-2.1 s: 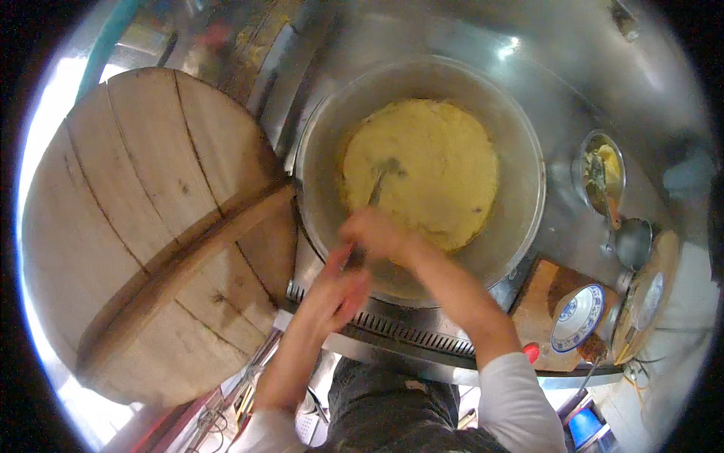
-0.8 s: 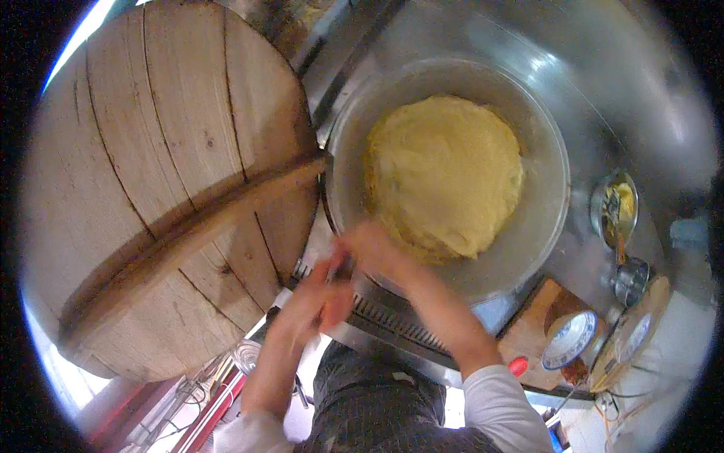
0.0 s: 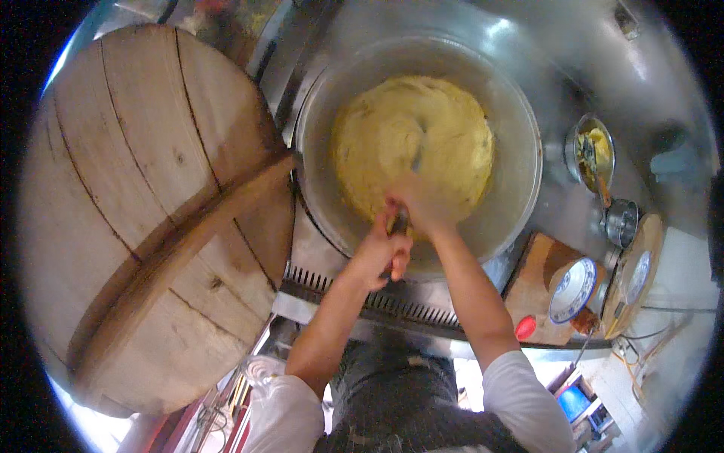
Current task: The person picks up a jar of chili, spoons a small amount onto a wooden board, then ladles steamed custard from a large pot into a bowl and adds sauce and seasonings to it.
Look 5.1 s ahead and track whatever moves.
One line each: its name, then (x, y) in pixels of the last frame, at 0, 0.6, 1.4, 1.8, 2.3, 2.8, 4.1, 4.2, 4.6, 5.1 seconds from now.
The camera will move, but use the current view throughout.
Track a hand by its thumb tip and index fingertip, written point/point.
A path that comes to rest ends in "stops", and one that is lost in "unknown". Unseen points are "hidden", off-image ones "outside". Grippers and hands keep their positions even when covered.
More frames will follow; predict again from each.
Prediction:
long steel ladle with wooden handle: (409, 183) (394, 170) (404, 228) (427, 245) (463, 212) (496, 198) (480, 362) (482, 356) (484, 347) outside
blue-and-white patterned bowl: (572, 290) (572, 290) (572, 290) (572, 280) (382, 351) (344, 325) (479, 237) (468, 248) (458, 243) (432, 252)
left hand: (400, 255)/(395, 223) (397, 229)/(390, 199) (389, 283)/(388, 262) (544, 268)/(542, 249) (327, 369)/(313, 325) (316, 361)/(302, 323) (401, 193)/(424, 168) (391, 201)/(418, 174) (388, 204)/(409, 176) (369, 208)/(391, 188)
right hand: (382, 219)/(382, 218) (381, 192)/(377, 192) (396, 251)/(394, 235) (413, 296)/(404, 300) (456, 225)/(450, 217) (486, 211)/(485, 210) (459, 371)/(466, 374) (458, 366)/(466, 369) (457, 357)/(464, 357) outside

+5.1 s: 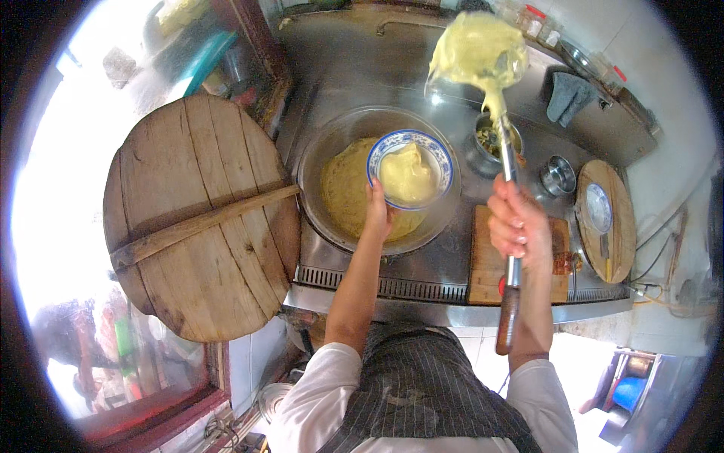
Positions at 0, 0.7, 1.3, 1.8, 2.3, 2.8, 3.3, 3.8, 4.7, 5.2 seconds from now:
long steel ladle with wooden handle: (508, 164) (457, 167) (427, 183) (437, 218) (413, 234) (412, 229) (463, 152) (413, 212) (443, 218) (446, 209)
blue-and-white patterned bowl: (409, 170) (349, 215) (355, 218) (382, 163) (374, 178) (383, 182) (378, 177) (341, 242) (390, 172) (395, 184)
left hand: (375, 180)/(384, 176) (317, 231)/(319, 226) (326, 234)/(323, 232) (353, 173)/(354, 170) (351, 186)/(343, 183) (362, 188)/(355, 183) (341, 187)/(354, 183) (303, 261)/(309, 255) (354, 182)/(361, 179) (359, 188)/(366, 185)
right hand: (515, 182)/(507, 193) (453, 182)/(458, 198) (422, 192)/(429, 195) (434, 232)/(445, 236) (405, 236)/(414, 247) (421, 233)/(418, 242) (485, 174)/(476, 197) (406, 209)/(412, 209) (441, 241)/(452, 243) (441, 229)/(452, 234)

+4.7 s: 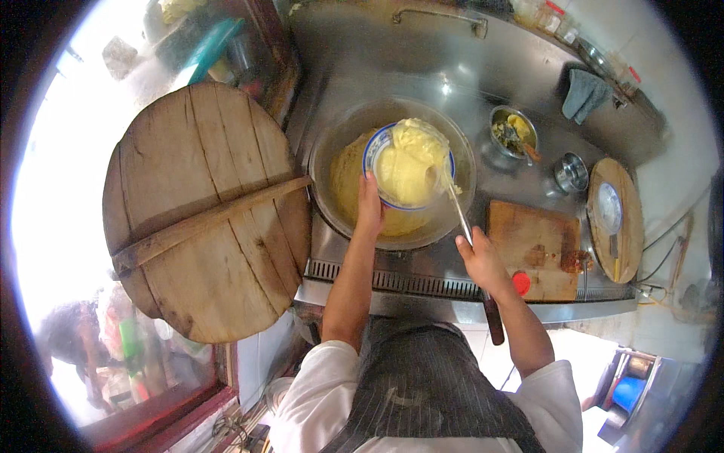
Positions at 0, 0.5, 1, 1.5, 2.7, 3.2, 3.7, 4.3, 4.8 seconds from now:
long steel ladle with wooden handle: (462, 215) (464, 206) (463, 190) (417, 229) (417, 229) (419, 229) (415, 192) (397, 224) (459, 163)
blue-and-white patterned bowl: (407, 166) (413, 179) (377, 199) (486, 206) (526, 231) stops
small all-metal spatula: (520, 146) (520, 146) (520, 146) (520, 146) (519, 127) (471, 152) (327, 237) (326, 247) (339, 243)
left hand: (368, 175)/(376, 171) (374, 182)/(381, 178) (326, 211)/(337, 204) (452, 202)/(447, 196) (502, 136)/(496, 135) (466, 182)/(465, 186) (334, 282)/(336, 277) (338, 288)/(340, 281) (349, 284)/(351, 279)
right hand: (458, 239)/(469, 241) (459, 227)/(470, 231) (448, 212)/(453, 209) (465, 290)/(461, 292) (539, 292)/(534, 269) (417, 241)/(411, 249) (412, 185)/(409, 194) (397, 223)/(396, 230) (459, 162)/(457, 157)

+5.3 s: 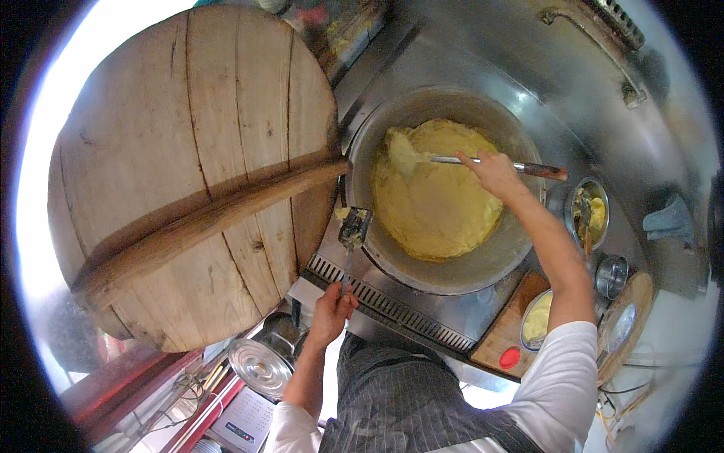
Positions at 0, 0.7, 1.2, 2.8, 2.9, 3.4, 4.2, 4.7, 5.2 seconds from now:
long steel ladle with wooden handle: (464, 162) (511, 203) (446, 272) (500, 270) (490, 272) (465, 273) (472, 281) (464, 270) (459, 263)
small all-metal spatula: (350, 258) (370, 250) (366, 246) (437, 188) (428, 193) (430, 263) (411, 211) (437, 260) (448, 268)
left hand: (346, 297)/(351, 291) (362, 290)/(366, 285) (361, 283)/(366, 274) (405, 207)/(415, 196) (397, 198)/(401, 189) (421, 263)/(429, 267) (397, 210)/(399, 205) (422, 276)/(425, 272) (436, 280)/(434, 279)
right hand: (479, 168)/(459, 153) (520, 225)/(521, 200) (438, 269)/(440, 279) (485, 296)/(488, 306) (479, 295)/(482, 307) (457, 285)/(463, 288) (463, 298)/(464, 308) (463, 272)/(458, 279) (455, 265)/(451, 272)

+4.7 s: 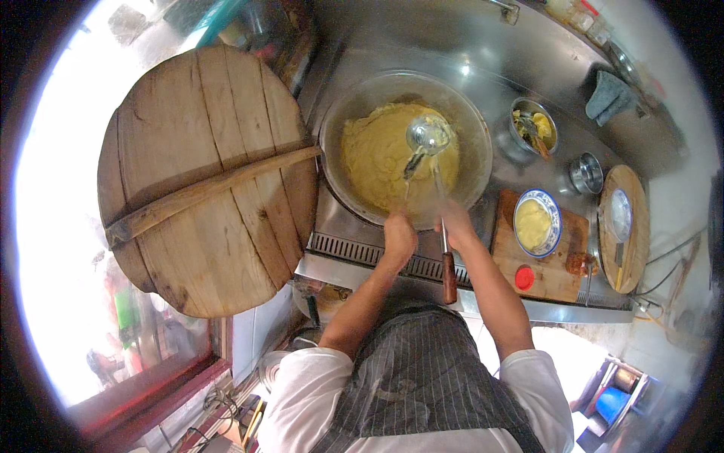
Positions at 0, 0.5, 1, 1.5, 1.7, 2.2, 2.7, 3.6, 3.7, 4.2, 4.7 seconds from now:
long steel ladle with wooden handle: (441, 204) (434, 200) (429, 198) (448, 216) (451, 219) (456, 210) (460, 203) (449, 206) (449, 201) (448, 199) (458, 199)
small all-metal spatula: (407, 187) (415, 184) (413, 184) (399, 179) (387, 171) (394, 157) (392, 149) (402, 165) (394, 163) (415, 171) (401, 156)
left hand: (406, 217)/(407, 213) (416, 212)/(415, 214) (420, 207)/(419, 212) (382, 204)/(388, 183) (370, 193)/(379, 169) (380, 184)/(387, 164) (379, 179)/(383, 157) (396, 203)/(398, 195) (392, 198)/(393, 192) (414, 202)/(413, 184) (397, 191)/(395, 168)
right hand: (437, 199)/(436, 207) (428, 196)/(428, 203) (422, 192)/(422, 199) (437, 197)/(437, 206) (444, 205)/(444, 217) (459, 224)/(467, 227) (462, 220)/(472, 228) (445, 211)/(444, 227) (445, 207)/(447, 226) (445, 194)/(443, 211) (463, 208)/(459, 228)

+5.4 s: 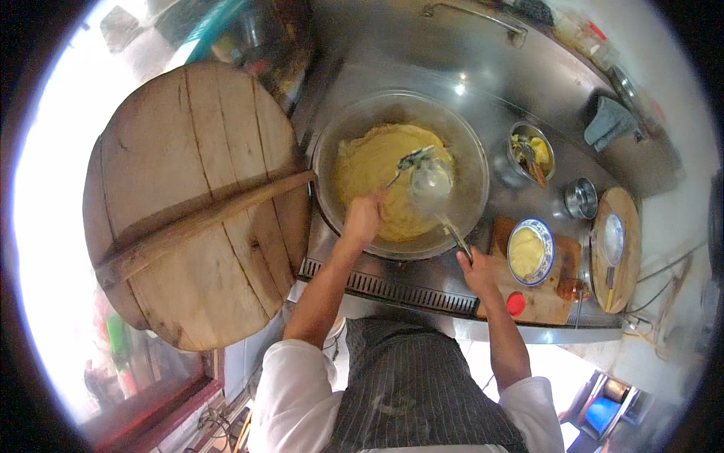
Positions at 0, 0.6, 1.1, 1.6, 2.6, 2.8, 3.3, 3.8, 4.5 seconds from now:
long steel ladle with wooden handle: (458, 240) (469, 223) (455, 245) (452, 237) (468, 230) (464, 221) (463, 214) (510, 199) (512, 215)
small all-metal spatula: (394, 179) (374, 214) (381, 186) (415, 200) (410, 178) (394, 166) (396, 155) (384, 139) (493, 162)
left hand: (376, 207)/(382, 192) (364, 221)/(364, 213) (366, 193)/(365, 193) (420, 222)/(421, 219) (386, 188)/(392, 179) (378, 181)/(382, 175) (369, 173)/(379, 162) (362, 169)/(364, 153) (482, 184)/(480, 171)
right hand: (458, 255)/(467, 260) (460, 230)/(462, 236) (451, 247)/(451, 258) (445, 240)/(450, 252) (461, 233)/(462, 244) (461, 223)/(466, 220) (465, 228)/(471, 211) (501, 210)/(501, 203) (509, 211)/(513, 214)

